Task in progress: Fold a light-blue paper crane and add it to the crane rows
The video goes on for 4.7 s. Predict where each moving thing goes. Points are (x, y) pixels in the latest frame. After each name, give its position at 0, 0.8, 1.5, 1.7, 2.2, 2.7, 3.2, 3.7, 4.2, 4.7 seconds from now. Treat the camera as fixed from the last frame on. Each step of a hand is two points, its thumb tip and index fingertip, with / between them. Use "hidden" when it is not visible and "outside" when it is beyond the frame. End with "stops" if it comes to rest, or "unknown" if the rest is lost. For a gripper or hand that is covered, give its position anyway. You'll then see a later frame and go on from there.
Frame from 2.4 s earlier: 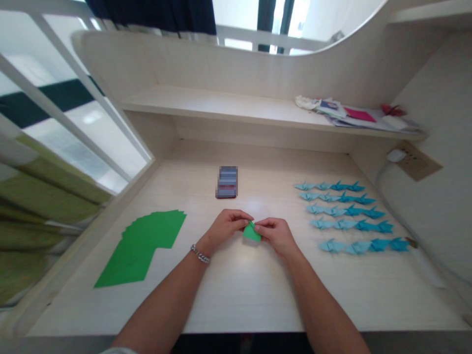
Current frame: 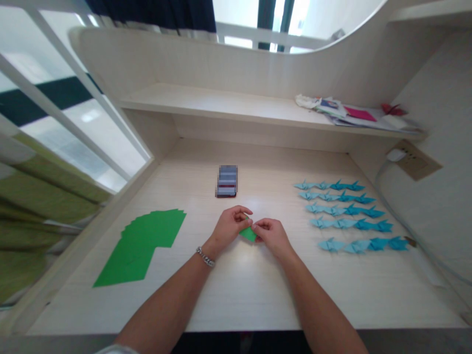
folded green origami paper: (249, 234) (250, 235) (246, 228) (246, 228) (246, 229) (245, 230) (252, 218) (255, 223) stops
left hand: (254, 222)/(252, 215) (255, 223)/(254, 215) (249, 216)/(244, 210) (250, 216)/(244, 210) (251, 217)/(245, 210) (250, 214)/(248, 210) (256, 227)/(253, 219) (258, 226)/(257, 227) (257, 226)/(256, 223) (257, 225)/(257, 223)
right hand: (251, 226)/(251, 228) (252, 227)/(253, 233) (253, 226)/(253, 233) (253, 227)/(253, 233) (252, 229)/(254, 233) (251, 228)/(254, 234) (257, 220)/(258, 222) (260, 225)/(263, 223) stops

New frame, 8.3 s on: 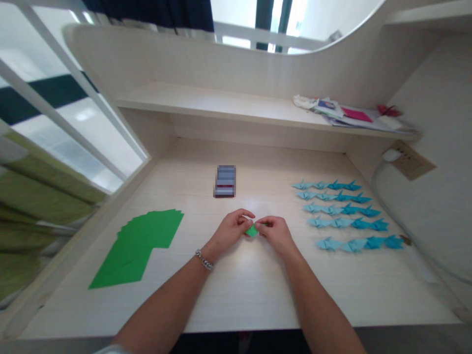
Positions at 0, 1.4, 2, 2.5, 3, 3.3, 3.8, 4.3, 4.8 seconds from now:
left hand: (255, 222)/(255, 219) (256, 226)/(253, 221) (255, 227)/(254, 221) (254, 223)/(255, 218) (253, 228)/(254, 230) (254, 229)/(254, 232) (251, 221)/(251, 224) (247, 229)/(250, 233) (257, 228)/(259, 225)
right hand: (255, 225)/(255, 226) (258, 224)/(259, 221) (254, 226)/(256, 230) (256, 224)/(256, 228) (257, 229)/(255, 232) (259, 231)/(257, 234) (259, 222)/(259, 224) stops

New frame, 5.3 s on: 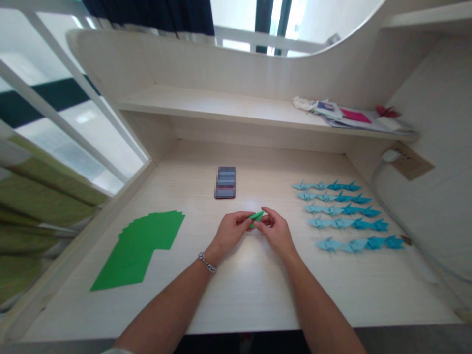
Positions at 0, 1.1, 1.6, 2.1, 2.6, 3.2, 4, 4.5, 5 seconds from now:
left hand: (255, 221)/(258, 217) (256, 221)/(255, 218) (254, 216)/(255, 219) (250, 214)/(251, 217) (257, 227)/(253, 211) (258, 229)/(256, 206) (256, 229)/(258, 209) (256, 229)/(262, 213) (255, 223)/(256, 221)
right hand: (255, 223)/(261, 208) (260, 218)/(261, 216) (263, 219)/(259, 216) (260, 221)/(256, 218) (262, 214)/(260, 220) (262, 215)/(257, 219) (260, 218)/(257, 213) (261, 216)/(255, 213) (261, 219)/(260, 216)

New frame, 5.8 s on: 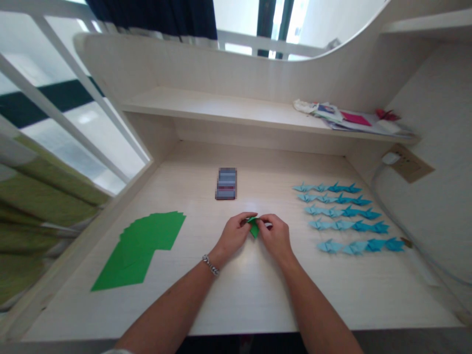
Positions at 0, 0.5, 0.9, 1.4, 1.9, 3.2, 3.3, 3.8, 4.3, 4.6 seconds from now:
left hand: (252, 224)/(258, 216) (254, 220)/(255, 217) (254, 221)/(257, 218) (252, 229)/(258, 218) (254, 229)/(260, 220) (256, 229)/(258, 232) (257, 228)/(257, 233) (258, 229)/(258, 238) stops

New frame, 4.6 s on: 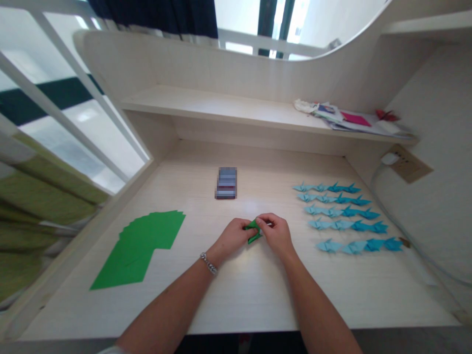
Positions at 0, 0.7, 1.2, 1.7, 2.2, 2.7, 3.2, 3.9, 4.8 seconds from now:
folded green origami paper: (253, 230) (249, 225) (252, 224) (254, 224) (253, 226) (253, 227) (255, 227) (260, 222) (260, 225)
left hand: (257, 232)/(258, 238) (253, 223)/(255, 215) (254, 224)/(256, 214) (256, 226)/(256, 215) (256, 224)/(257, 217) (256, 222)/(256, 219) (257, 221)/(258, 219) stops

